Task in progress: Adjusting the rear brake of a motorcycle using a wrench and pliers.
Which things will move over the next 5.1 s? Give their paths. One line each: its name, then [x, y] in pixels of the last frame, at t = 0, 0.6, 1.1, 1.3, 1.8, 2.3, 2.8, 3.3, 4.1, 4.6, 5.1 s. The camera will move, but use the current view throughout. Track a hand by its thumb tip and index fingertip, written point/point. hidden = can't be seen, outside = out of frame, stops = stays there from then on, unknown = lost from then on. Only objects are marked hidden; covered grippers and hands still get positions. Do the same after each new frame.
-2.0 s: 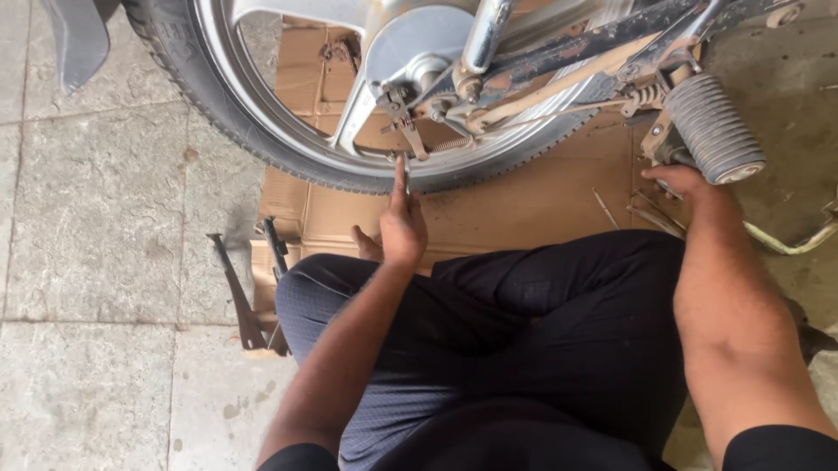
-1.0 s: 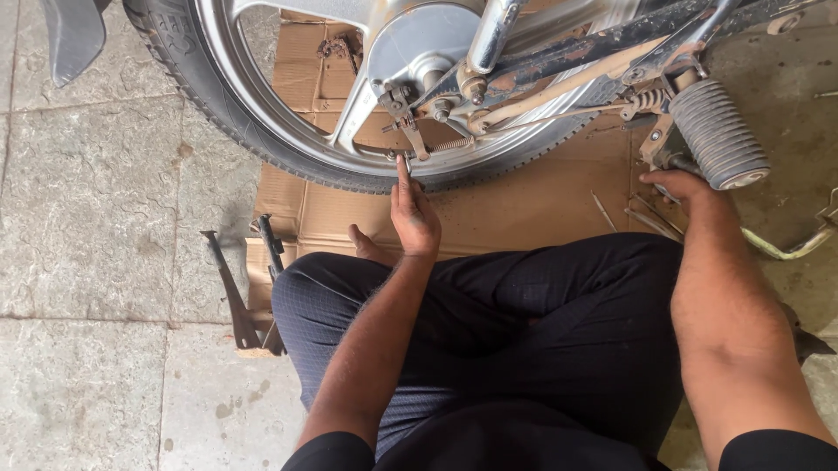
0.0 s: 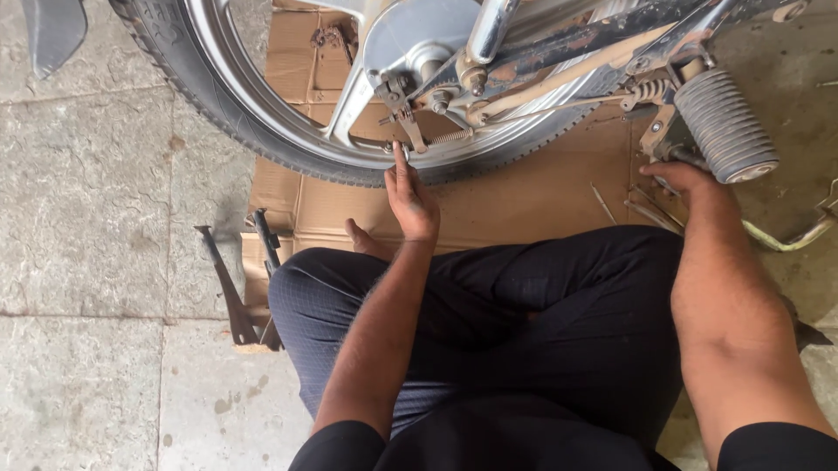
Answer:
steel open-ended wrench: [407, 167] [411, 176] [421, 192] [412, 196] [404, 136] [364, 104] [357, 123] [368, 175] [402, 188] [403, 189] [409, 192]
bent metal brake pedal lever: [752, 230] [752, 235] [747, 230] [739, 236] [736, 243] [747, 207] [736, 224] [735, 222] [746, 237] stops
small brake adjuster nut: [403, 149] [406, 149] [408, 147] [404, 155] [416, 155] [403, 131] [388, 144] [382, 152] [398, 155] stops
left hand: [412, 176]/[395, 147] [416, 175]/[406, 156] [442, 217]/[417, 193] [425, 213]/[423, 201] [360, 83]/[356, 55] [285, 22]/[282, 5] [321, 68]/[320, 68] [363, 192]/[354, 183] [409, 189]/[392, 154] [408, 185]/[393, 154] [438, 227]/[403, 194]
right hand: [639, 173]/[650, 174] [640, 176]/[651, 176] [636, 179]/[649, 177] [632, 180]/[651, 173] [629, 187]/[673, 133] [632, 168]/[659, 148] [613, 175]/[653, 109] [623, 178]/[642, 168] [632, 186]/[641, 190] stops

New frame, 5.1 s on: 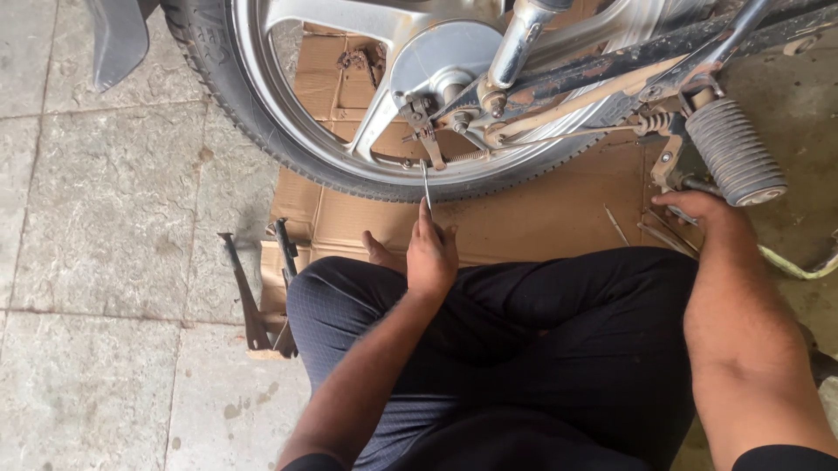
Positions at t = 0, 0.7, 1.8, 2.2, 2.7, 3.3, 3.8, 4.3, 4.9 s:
steel open-ended wrench: [427, 199] hidden hidden hidden hidden [409, 192] [421, 186] [423, 191] [417, 185]
bent metal brake pedal lever: [767, 255] [773, 251] [732, 229] [734, 234] [747, 232] [757, 245] [772, 248] [761, 251] [760, 250]
left hand: [454, 233]/[421, 201] [405, 153]/[412, 133] [441, 128]/[443, 109] [443, 126]/[447, 110] [408, 152]/[414, 138] [416, 201]/[405, 166] [425, 195]/[413, 160] [423, 192]/[412, 160] [420, 189]/[422, 184]
right hand: [650, 203]/[657, 206] [653, 207]/[673, 193] [734, 309]/[760, 292] [752, 310]/[772, 300] [761, 194]/[773, 193] [646, 202]/[658, 202] stops

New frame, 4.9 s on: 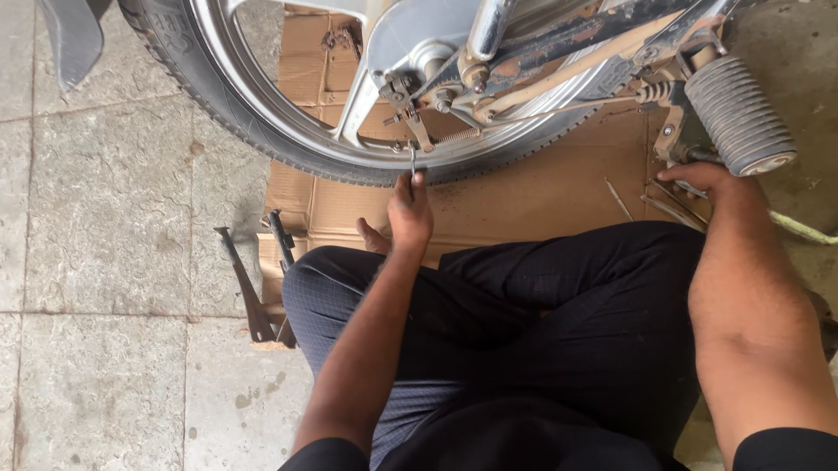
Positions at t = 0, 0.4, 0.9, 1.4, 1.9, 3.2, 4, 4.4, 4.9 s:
steel open-ended wrench: [414, 171] [414, 183] [410, 128] [383, 120] [358, 135] [413, 173] [415, 175] [415, 165] [416, 168]
bent metal brake pedal lever: [778, 220] [771, 213] [771, 194] [788, 187] [772, 193] [775, 215] stops
small brake adjuster nut: [410, 145] [409, 142] [421, 128] [423, 124] [406, 130] [407, 144] stops
left hand: [418, 175]/[419, 169] [428, 197]/[412, 177] [371, 104]/[376, 95] [291, 79]/[316, 74] [340, 136]/[348, 131] [419, 185]/[400, 145] [417, 172]/[401, 144] stops
right hand: [658, 177]/[669, 175] [663, 173]/[678, 166] [687, 163]/[701, 157] [670, 196]/[687, 190] [675, 161]/[693, 157] [653, 181]/[667, 175] [654, 182]/[664, 179] [655, 178]/[672, 171] [656, 180]/[661, 178]

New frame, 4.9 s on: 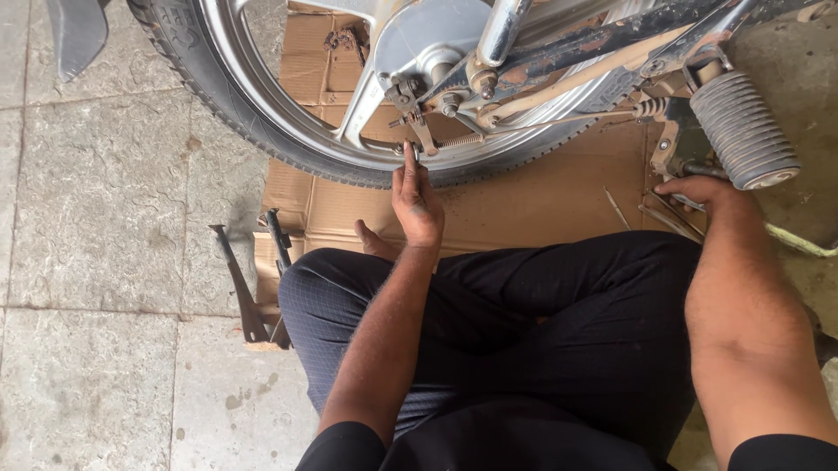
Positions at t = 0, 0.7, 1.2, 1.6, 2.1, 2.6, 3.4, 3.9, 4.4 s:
steel open-ended wrench: [419, 173] [417, 187] [428, 186] [382, 130] [406, 117] [362, 244] [427, 164] [427, 156] [420, 147]
bent metal brake pedal lever: [774, 232] [769, 225] [774, 222] [769, 215] [779, 205] [779, 210] hidden hidden hidden
small brake adjuster nut: [412, 149] [408, 153] [421, 143] [419, 137] [434, 122] [409, 140] [424, 139] stops
left hand: [419, 173]/[407, 142] [428, 199]/[412, 182] [438, 199]/[426, 172] [303, 79]/[301, 58] [310, 21]/[322, 13] [358, 205]/[334, 191] [429, 177]/[419, 140] [424, 155]/[412, 125] [420, 156]/[412, 124]
right hand: [655, 190]/[660, 189] [653, 188]/[663, 185] [664, 180]/[680, 179] [712, 146]/[726, 147] [720, 176]/[734, 178] [721, 210]/[733, 208] unknown

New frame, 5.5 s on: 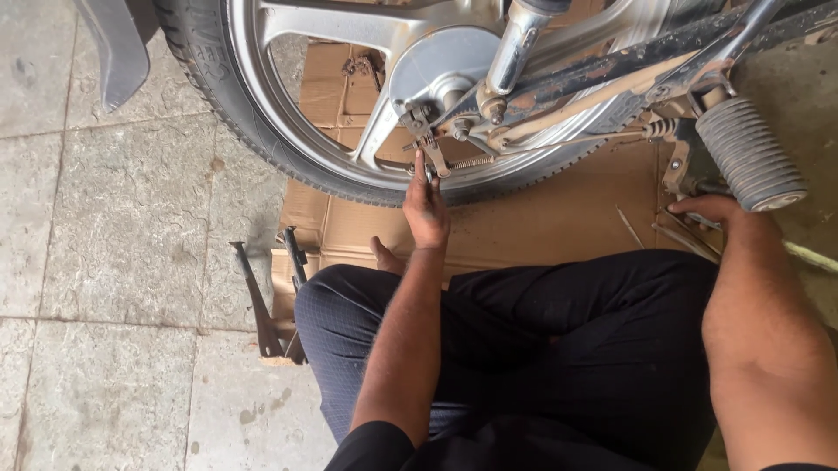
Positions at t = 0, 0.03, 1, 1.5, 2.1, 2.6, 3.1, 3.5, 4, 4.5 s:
steel open-ended wrench: [429, 183] [430, 184] [415, 209] [426, 198] [429, 192] [428, 185] [428, 183] [427, 192] [429, 188] [438, 191]
bent metal brake pedal lever: [794, 249] [794, 251] [779, 247] [779, 225] [791, 245] [790, 237] [793, 237] [789, 241] [796, 230] [800, 235]
small brake adjuster nut: [424, 171] [425, 173] [417, 167] [409, 148] [421, 164] [421, 160] [423, 158] [423, 160] [423, 156] [436, 163]
left hand: [431, 180]/[421, 156] [431, 180]/[425, 159] [414, 192]/[415, 164] [428, 217]/[415, 177] [429, 208]/[417, 169] [427, 196]/[416, 159] [429, 187]/[415, 155] [434, 190]/[417, 158] [447, 223]/[431, 195] [439, 206]/[437, 189]
right hand: [669, 209]/[691, 196] [669, 209]/[692, 198] [658, 211]/[681, 205] [672, 220]/[695, 209] [668, 206]/[689, 193] [673, 207]/[685, 205] [675, 206]/[686, 205] [665, 200]/[676, 200] [682, 199]/[704, 163] [672, 196]/[705, 111]

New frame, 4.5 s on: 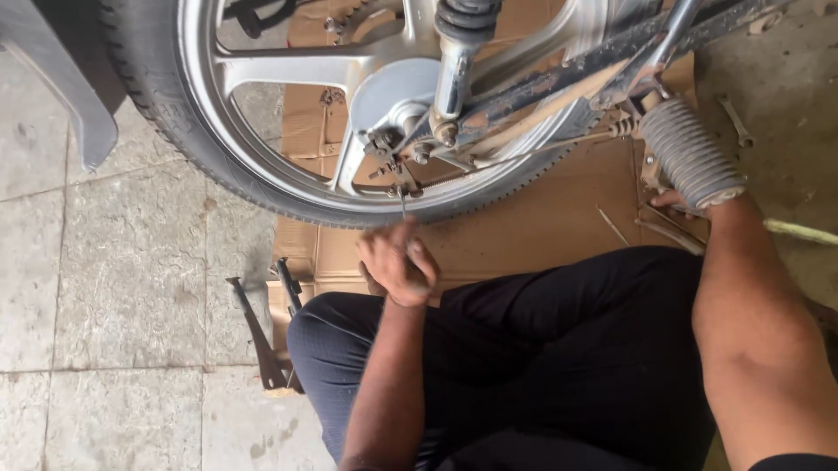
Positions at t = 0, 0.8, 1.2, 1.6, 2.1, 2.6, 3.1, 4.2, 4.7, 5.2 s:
steel open-ended wrench: [405, 220] [348, 240] [352, 339] [355, 279] [400, 211] [431, 235] [440, 214] [437, 211] [443, 208] [442, 216]
bent metal brake pedal lever: [774, 226] [786, 203] [801, 221] [808, 224] outside [650, 237] stops
small brake adjuster nut: [401, 191] [400, 184] [400, 184] [400, 184] [400, 184] [400, 184] [436, 189] [430, 184] [425, 182] [413, 185]
left hand: [406, 234]/[403, 218] [307, 172]/[307, 179] [364, 314]/[340, 298] [356, 291]/[354, 282] [410, 224]/[406, 203] [424, 213]/[424, 203] [426, 188]/[437, 180] [423, 183]/[433, 181] stops
right hand: [650, 194]/[672, 109] [663, 125]/[673, 117] [667, 173]/[679, 172] [667, 197]/[684, 193] [705, 210]/[733, 187] [474, 229]/[478, 209] [431, 222]/[429, 216] [425, 217]/[425, 205] [431, 221]/[432, 208] [441, 219]/[436, 210]

